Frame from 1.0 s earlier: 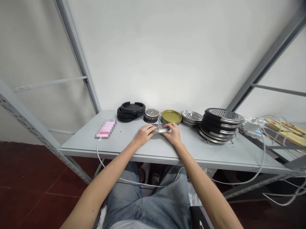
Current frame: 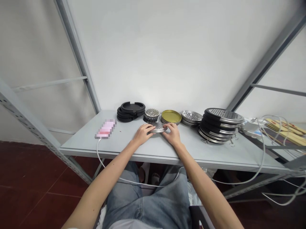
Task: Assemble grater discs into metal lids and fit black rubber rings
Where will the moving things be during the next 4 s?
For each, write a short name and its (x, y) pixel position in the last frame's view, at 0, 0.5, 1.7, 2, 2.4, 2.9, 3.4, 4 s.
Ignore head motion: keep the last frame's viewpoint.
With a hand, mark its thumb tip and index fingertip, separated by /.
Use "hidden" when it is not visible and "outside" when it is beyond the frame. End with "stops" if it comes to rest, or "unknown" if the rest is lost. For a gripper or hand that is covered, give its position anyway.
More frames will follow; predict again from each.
left hand: (153, 133)/(156, 127) (153, 132)/(154, 126) (155, 133)/(155, 127) (154, 133)/(156, 127) (154, 132)/(157, 127) (155, 132)/(156, 127) (152, 129)/(151, 123) (154, 132)/(153, 128)

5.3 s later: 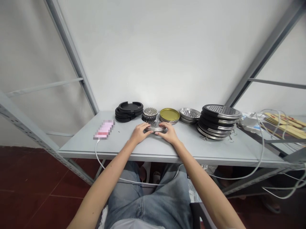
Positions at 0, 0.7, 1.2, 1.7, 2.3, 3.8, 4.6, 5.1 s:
black rubber ring holder: (131, 106) (131, 106) (131, 106) (131, 106) (131, 106) (126, 104) (133, 124) (135, 132)
left hand: (152, 132)/(151, 126) (151, 129)/(151, 128) (147, 129)/(149, 129) (151, 133)/(152, 126) (152, 132)/(152, 126) (127, 110)/(128, 109) (135, 134)/(135, 132) (136, 140)/(136, 138)
right hand: (155, 133)/(158, 126) (154, 135)/(156, 128) (154, 139)/(155, 129) (156, 132)/(157, 123) (155, 133)/(157, 126) (159, 130)/(158, 127) (163, 128)/(161, 128) (166, 127)/(168, 125)

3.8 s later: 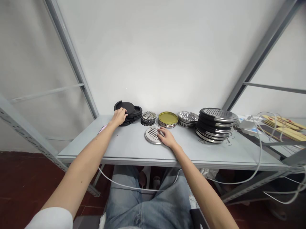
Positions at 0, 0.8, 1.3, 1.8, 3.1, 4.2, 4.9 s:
black rubber ring holder: (125, 108) (131, 127) (134, 136) (137, 134) (148, 133) stops
left hand: (127, 114)/(127, 112) (134, 138)/(134, 136) (135, 144)/(135, 142) (140, 149)/(142, 139) (148, 136)/(148, 128) (149, 139)/(147, 129) (148, 139)/(146, 129)
right hand: (158, 134)/(157, 130) (162, 131)/(160, 131) (165, 131)/(167, 128) (164, 132)/(168, 127) (163, 130)/(164, 127) (158, 132)/(160, 127) (161, 131)/(160, 128)

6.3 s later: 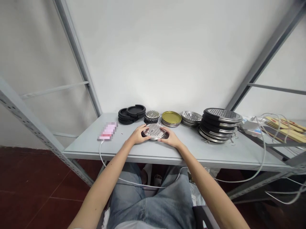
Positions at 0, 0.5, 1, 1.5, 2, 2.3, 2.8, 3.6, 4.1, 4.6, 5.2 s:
left hand: (151, 138)/(149, 128) (151, 139)/(149, 124) (152, 143)/(150, 124) (152, 141)/(150, 125) (151, 139)/(148, 125) (151, 139)/(146, 123) (152, 139)/(147, 125) (151, 138)/(148, 126) (151, 141)/(148, 127) (149, 133)/(148, 127) (148, 132)/(148, 127)
right hand: (158, 140)/(159, 127) (156, 141)/(158, 129) (158, 141)/(159, 127) (157, 141)/(159, 128) (159, 138)/(162, 126) (159, 138)/(161, 128) (158, 138)/(160, 128) (158, 140)/(161, 127) (164, 130)/(161, 127) (163, 132)/(163, 123) (163, 132)/(163, 124)

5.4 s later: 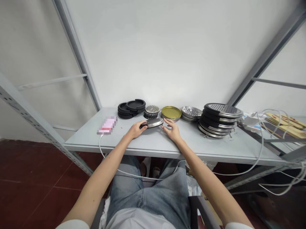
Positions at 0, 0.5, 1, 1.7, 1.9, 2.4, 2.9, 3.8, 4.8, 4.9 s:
left hand: (147, 126)/(147, 122) (150, 130)/(147, 119) (151, 131)/(147, 120) (150, 133)/(147, 120) (150, 134)/(147, 119) (150, 133)/(147, 120) (149, 131)/(147, 122) (150, 134)/(145, 119) (150, 134)/(143, 115) (150, 134)/(144, 116)
right hand: (162, 126)/(162, 119) (162, 128)/(162, 120) (163, 127)/(164, 121) (162, 128)/(163, 122) (163, 128)/(162, 122) (159, 132)/(161, 120) (158, 130)/(164, 119) (163, 124)/(161, 126) (163, 126)/(161, 122) (163, 125)/(161, 122)

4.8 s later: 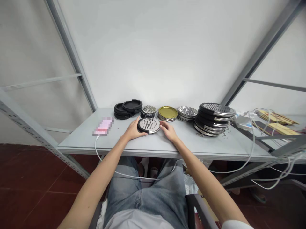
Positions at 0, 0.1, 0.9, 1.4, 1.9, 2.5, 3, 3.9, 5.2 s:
left hand: (147, 135)/(140, 116) (147, 134)/(141, 117) (147, 135)/(143, 118) (147, 135)/(145, 123) (147, 134)/(144, 123) (146, 130)/(144, 123) (147, 131)/(145, 124) (146, 130)/(145, 123) (144, 128)/(144, 121)

